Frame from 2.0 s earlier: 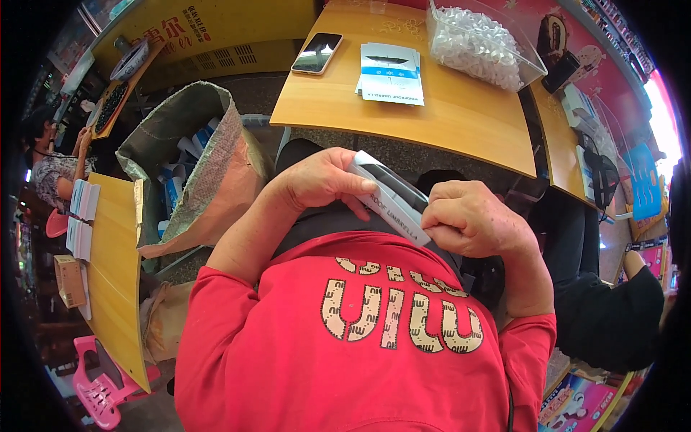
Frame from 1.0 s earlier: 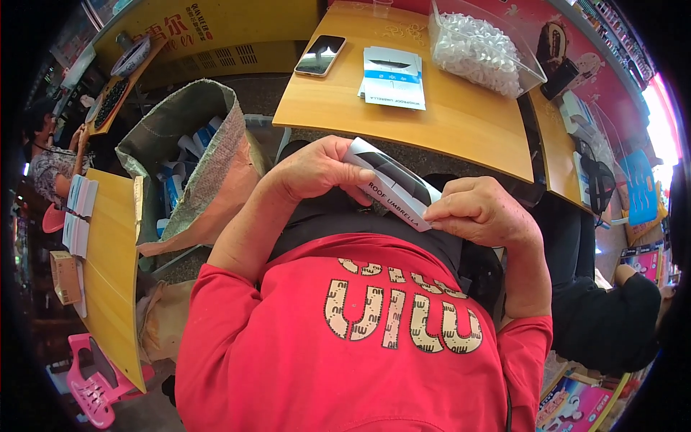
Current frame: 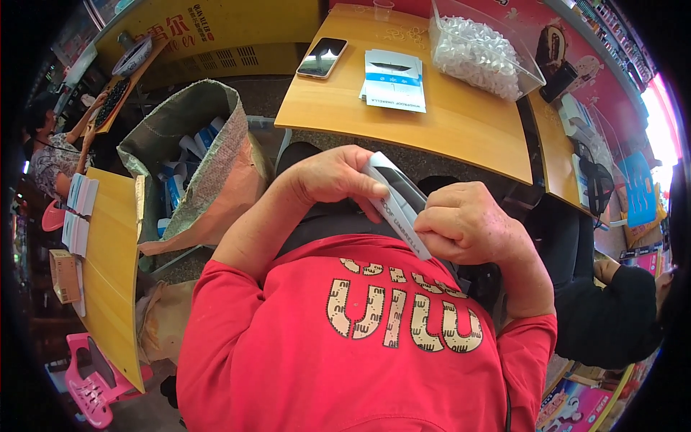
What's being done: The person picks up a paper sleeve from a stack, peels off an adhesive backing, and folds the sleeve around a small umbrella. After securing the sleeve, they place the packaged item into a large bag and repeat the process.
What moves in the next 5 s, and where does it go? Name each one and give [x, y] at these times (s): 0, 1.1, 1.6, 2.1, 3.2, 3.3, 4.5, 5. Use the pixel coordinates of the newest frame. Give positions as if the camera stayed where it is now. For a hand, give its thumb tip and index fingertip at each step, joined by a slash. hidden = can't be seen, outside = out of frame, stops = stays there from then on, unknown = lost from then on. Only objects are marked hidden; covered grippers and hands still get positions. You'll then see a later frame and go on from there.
printed paper umbrella sleeve: [399, 203] [401, 180] [407, 192] [402, 186] [393, 172] [395, 177] [389, 186] [408, 196]
left hand: [387, 187]/[399, 188] [361, 184]/[381, 167] [377, 170]/[395, 165] [376, 161]/[390, 158] [362, 148]/[379, 143] [364, 149]/[381, 145] [372, 163]/[388, 161] [379, 174]/[393, 165]
right hand: [429, 233]/[432, 230] [441, 240]/[438, 229] [433, 243]/[427, 235] [427, 229]/[419, 219] [443, 223]/[439, 218] [441, 213]/[439, 209] [428, 228]/[428, 233] [453, 162]/[454, 158]

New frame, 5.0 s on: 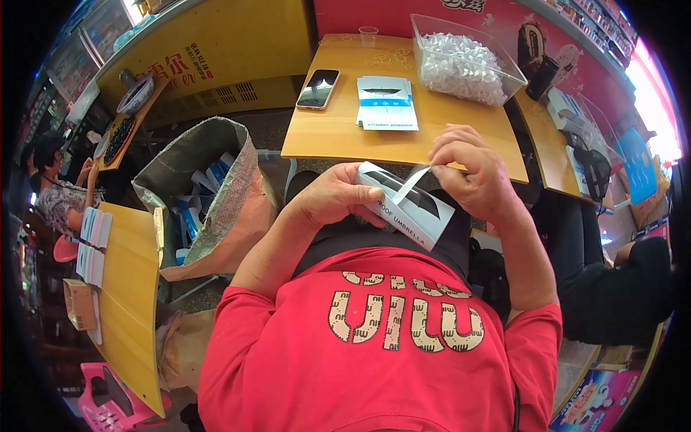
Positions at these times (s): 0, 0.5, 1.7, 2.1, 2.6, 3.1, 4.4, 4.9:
printed paper umbrella sleeve: [407, 206] [409, 177] [412, 189] [413, 192] [415, 197] [422, 197] [418, 203] [407, 199]
white adhesive backing strip: [410, 184] [419, 169] [416, 170] [419, 172] [423, 180] [435, 190] [426, 190] [418, 196]
left hand: [379, 190]/[391, 180] [387, 174]/[396, 167] [388, 190]/[398, 184] [391, 192]/[399, 189] [393, 195]/[399, 192] [402, 200]/[409, 196] [399, 198]/[413, 198] [405, 197]/[415, 197]
right hand: [443, 169]/[442, 165] [449, 192]/[455, 190] [453, 191]/[464, 188] [454, 191]/[462, 190] [457, 195]/[468, 172] [450, 196]/[458, 177] [446, 184]/[457, 155] [428, 201]/[422, 187]

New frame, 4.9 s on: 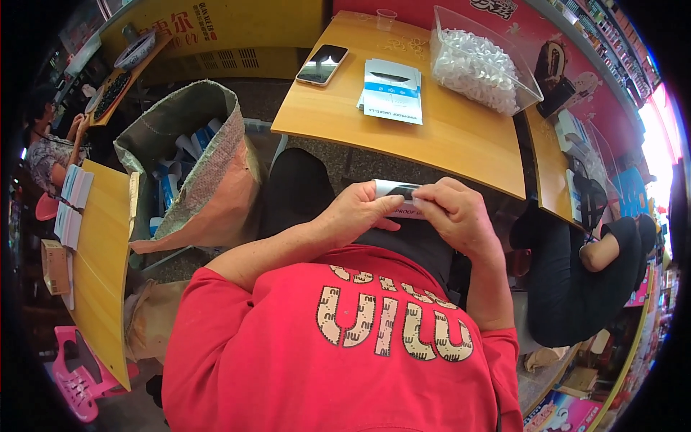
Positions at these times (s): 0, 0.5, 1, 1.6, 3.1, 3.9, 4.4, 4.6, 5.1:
printed paper umbrella sleeve: [402, 199] [400, 207] [377, 122] [401, 139] hidden hidden hidden hidden hidden
printed paper umbrella sleeve: [392, 91] [392, 91] [392, 91] [392, 91] [390, 91] [442, 175] [422, 195] [419, 194] [415, 198]
white adhesive backing strip: [413, 198] [511, 65] hidden hidden hidden hidden hidden hidden hidden
left hand: [400, 196]/[409, 198] [390, 192]/[393, 197] [363, 105]/[385, 115] [362, 125]/[381, 125] [371, 121]/[366, 119] [409, 182]/[412, 190] [407, 208]/[418, 205] stops
right hand: [423, 205]/[419, 189] [523, 57]/[519, 57] [385, 113]/[390, 81] [444, 129]/[442, 113] [471, 175]/[465, 172] [424, 201]/[423, 189] [416, 214]/[417, 202] stops

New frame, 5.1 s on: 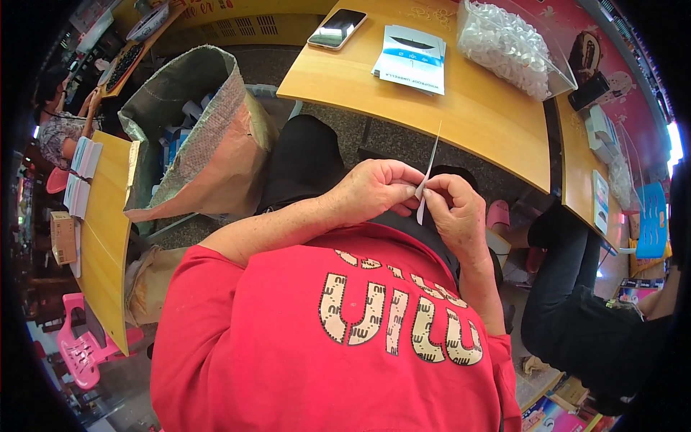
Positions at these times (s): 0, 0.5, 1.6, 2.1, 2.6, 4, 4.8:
left hand: [415, 189]/[425, 184] [416, 192]/[426, 186] [422, 187]/[429, 183] [425, 187]/[432, 182] [426, 185]/[432, 181] [427, 192]/[435, 181] [437, 172]/[445, 158]
right hand: [428, 194]/[431, 187] [427, 196]/[430, 190] [430, 193]/[430, 189] [429, 198]/[437, 201] [436, 195]/[439, 193] [431, 199]/[437, 199] [449, 177]/[452, 159]

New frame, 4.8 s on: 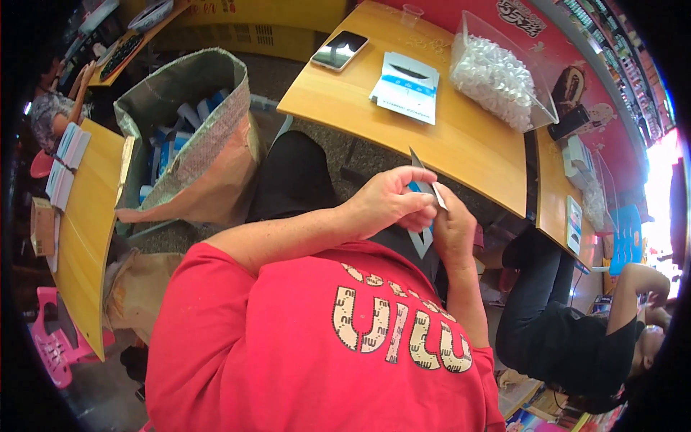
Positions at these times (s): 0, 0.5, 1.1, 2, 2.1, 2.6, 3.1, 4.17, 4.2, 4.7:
printed paper umbrella sleeve: [423, 202] [411, 225] [429, 216] [435, 208] [434, 210] [426, 214] [425, 216] [408, 209] [409, 210] [410, 218]
left hand: [428, 197]/[434, 184] [394, 186]/[413, 171] [401, 228]/[428, 208] [413, 197]/[423, 194] [415, 200]/[426, 198] [407, 214]/[417, 211] [408, 215]/[420, 211] [385, 191]/[395, 190] [384, 190]/[395, 189] [388, 194]/[398, 194]
right hand: [435, 202]/[439, 185] [434, 280]/[425, 262] [448, 212]/[456, 187] [453, 220]/[473, 195] [451, 223]/[473, 197] [446, 230]/[453, 216] [448, 228]/[454, 216] [453, 242]/[451, 232] [451, 245]/[450, 235] [447, 257]/[447, 256]

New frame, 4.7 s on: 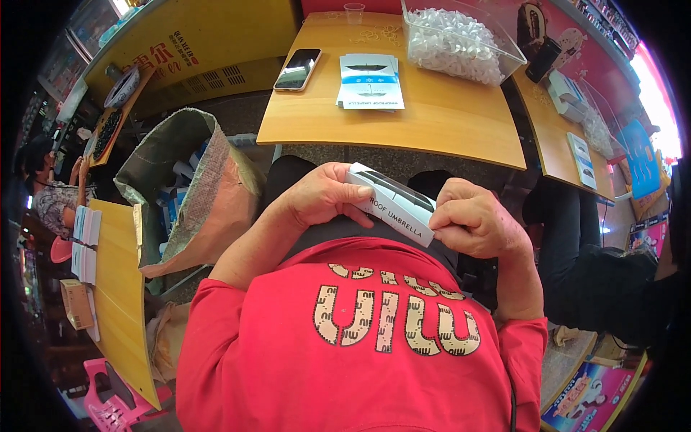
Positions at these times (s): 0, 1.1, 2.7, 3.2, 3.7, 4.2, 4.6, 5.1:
printed paper umbrella sleeve: [394, 204] [393, 153] [393, 142] [387, 133] [400, 116] [436, 127] [423, 73] [405, 97]
white adhesive backing strip: hidden [367, 155] [380, 141] [374, 136] [441, 61] [487, 13] hidden hidden
left hand: [368, 188]/[380, 186] [374, 151]/[384, 148] [360, 138]/[371, 137] [361, 133]/[369, 131] [398, 132]/[392, 132] [413, 115]/[418, 122] [399, 78]/[403, 80] [377, 92]/[385, 95]
right hand: [442, 231]/[439, 230] [433, 162]/[433, 154] [428, 143]/[433, 127] [422, 131]/[425, 117] [413, 126]/[421, 128] [487, 23]/[495, 22] [441, 64]/[445, 36] [443, 102]/[447, 83]

